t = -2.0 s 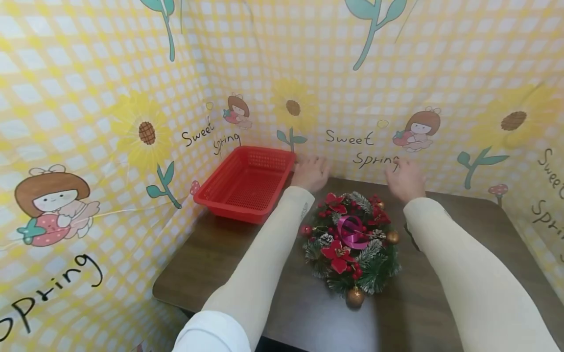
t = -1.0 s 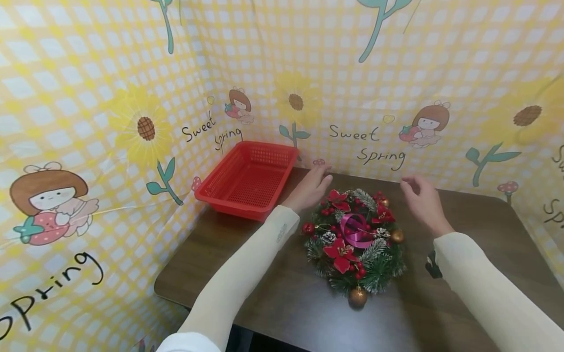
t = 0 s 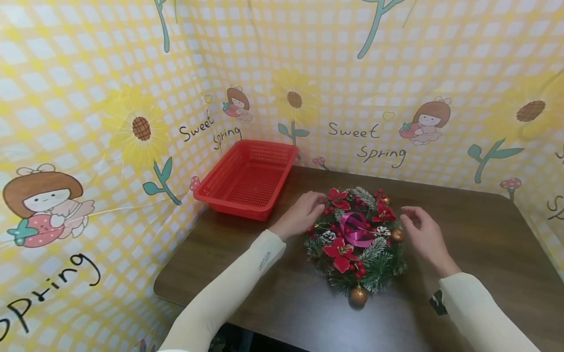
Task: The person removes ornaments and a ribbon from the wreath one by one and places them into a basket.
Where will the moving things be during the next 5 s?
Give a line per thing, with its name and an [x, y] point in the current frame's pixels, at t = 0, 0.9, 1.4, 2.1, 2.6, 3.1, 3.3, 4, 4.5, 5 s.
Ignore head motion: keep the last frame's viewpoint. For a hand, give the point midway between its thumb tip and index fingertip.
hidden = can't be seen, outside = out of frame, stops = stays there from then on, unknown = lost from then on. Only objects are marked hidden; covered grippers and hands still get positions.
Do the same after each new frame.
left hand: [315, 202] [317, 214] [317, 222] [320, 224] [323, 223] [321, 223] [319, 224] [327, 221] stops
right hand: [391, 211] [387, 225] stops

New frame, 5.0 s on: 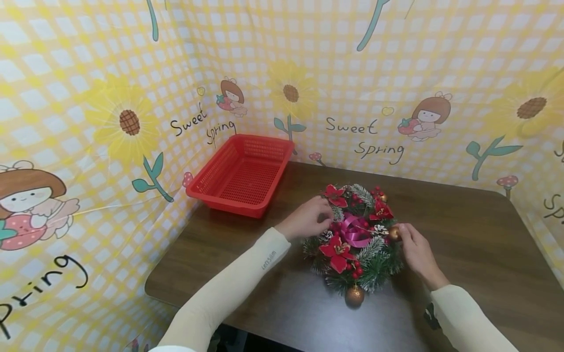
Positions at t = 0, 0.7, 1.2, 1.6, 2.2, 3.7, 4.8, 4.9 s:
small red ball ornament: hidden [301, 191] [268, 178] [259, 185] [251, 193] [260, 200] stops
gold ball ornament: [354, 295] [354, 295] [354, 295] [354, 295] [354, 295] [354, 295] [329, 278] [326, 275]
left hand: [322, 222] [293, 178] [263, 163] [249, 170] [243, 180] [308, 250] [304, 221] [304, 218]

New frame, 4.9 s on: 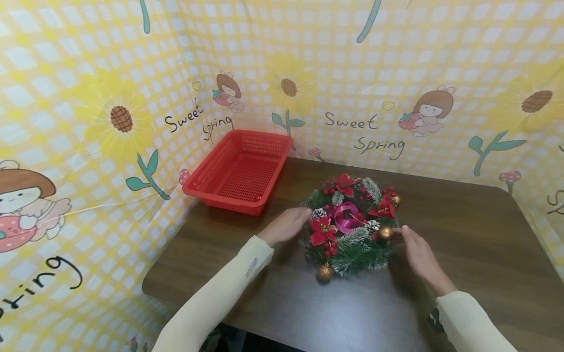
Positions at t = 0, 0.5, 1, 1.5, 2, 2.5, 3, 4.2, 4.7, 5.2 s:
gold ball ornament: [324, 274] [313, 262] [314, 263] [314, 263] [307, 254] [297, 242] [296, 241] [296, 241] [297, 240] [297, 234]
gold ball ornament: [385, 233] [380, 234] [380, 235] [380, 234] [375, 235] [364, 239] stops
left hand: [302, 216] [302, 204] [294, 214] [302, 217] [303, 210] [300, 201] [300, 202] [302, 218] stops
right hand: [387, 227] [384, 232] [393, 202] [383, 208] [385, 213] [385, 223] stops

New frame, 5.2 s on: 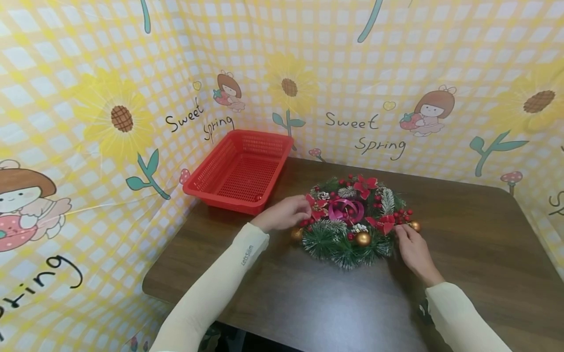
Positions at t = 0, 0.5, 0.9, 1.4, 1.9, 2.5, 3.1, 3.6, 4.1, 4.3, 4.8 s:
gold ball ornament: [297, 234] [298, 234] [298, 235] [298, 234] [296, 234] [295, 213] [260, 176] [250, 190] [256, 199] stops
left hand: [301, 217] [298, 219] [298, 215] [300, 214] [301, 214] [292, 194] [250, 161] [241, 176] [243, 178] [251, 178] [292, 203]
right hand: [385, 225] [385, 224] [385, 225] [385, 225] [385, 224] [386, 225] [386, 225] [385, 225] [385, 225] [388, 223] [399, 200]

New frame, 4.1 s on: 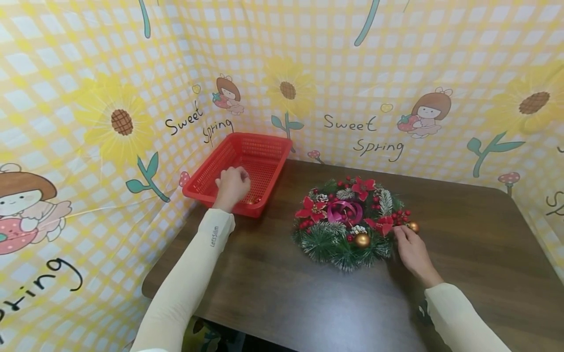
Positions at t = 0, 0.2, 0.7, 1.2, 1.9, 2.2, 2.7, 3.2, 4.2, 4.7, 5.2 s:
gold ball ornament: [362, 241] [362, 241] [362, 241] [362, 241] [362, 240] [360, 240] [338, 235] [329, 230] [321, 224] [312, 220] [313, 220]
left hand: [242, 180] [250, 180] [291, 205] [307, 230] [312, 243] [312, 241] [302, 221] [297, 215] [301, 215] [295, 210] [297, 209]
right hand: [384, 226] [386, 224] [397, 201] [383, 190] [381, 195] [382, 199] [386, 209] [397, 193] [388, 205] [388, 216] [389, 217]

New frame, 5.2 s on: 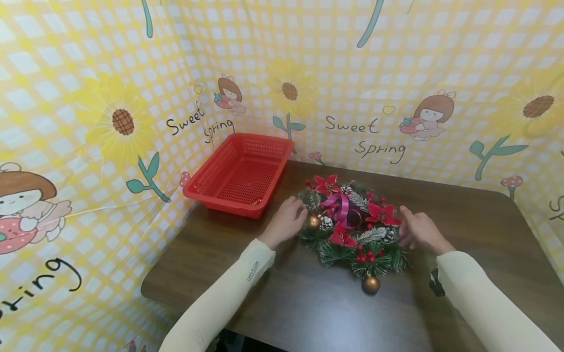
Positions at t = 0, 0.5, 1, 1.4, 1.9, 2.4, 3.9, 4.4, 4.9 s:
gold ball ornament: [314, 221] [314, 221] [315, 222] [314, 222] [315, 222] [315, 223] [314, 221] [318, 216] [321, 212]
left hand: [298, 211] [309, 208] [316, 209] [316, 211] [318, 210] [319, 209] [314, 212] [318, 204] [331, 200]

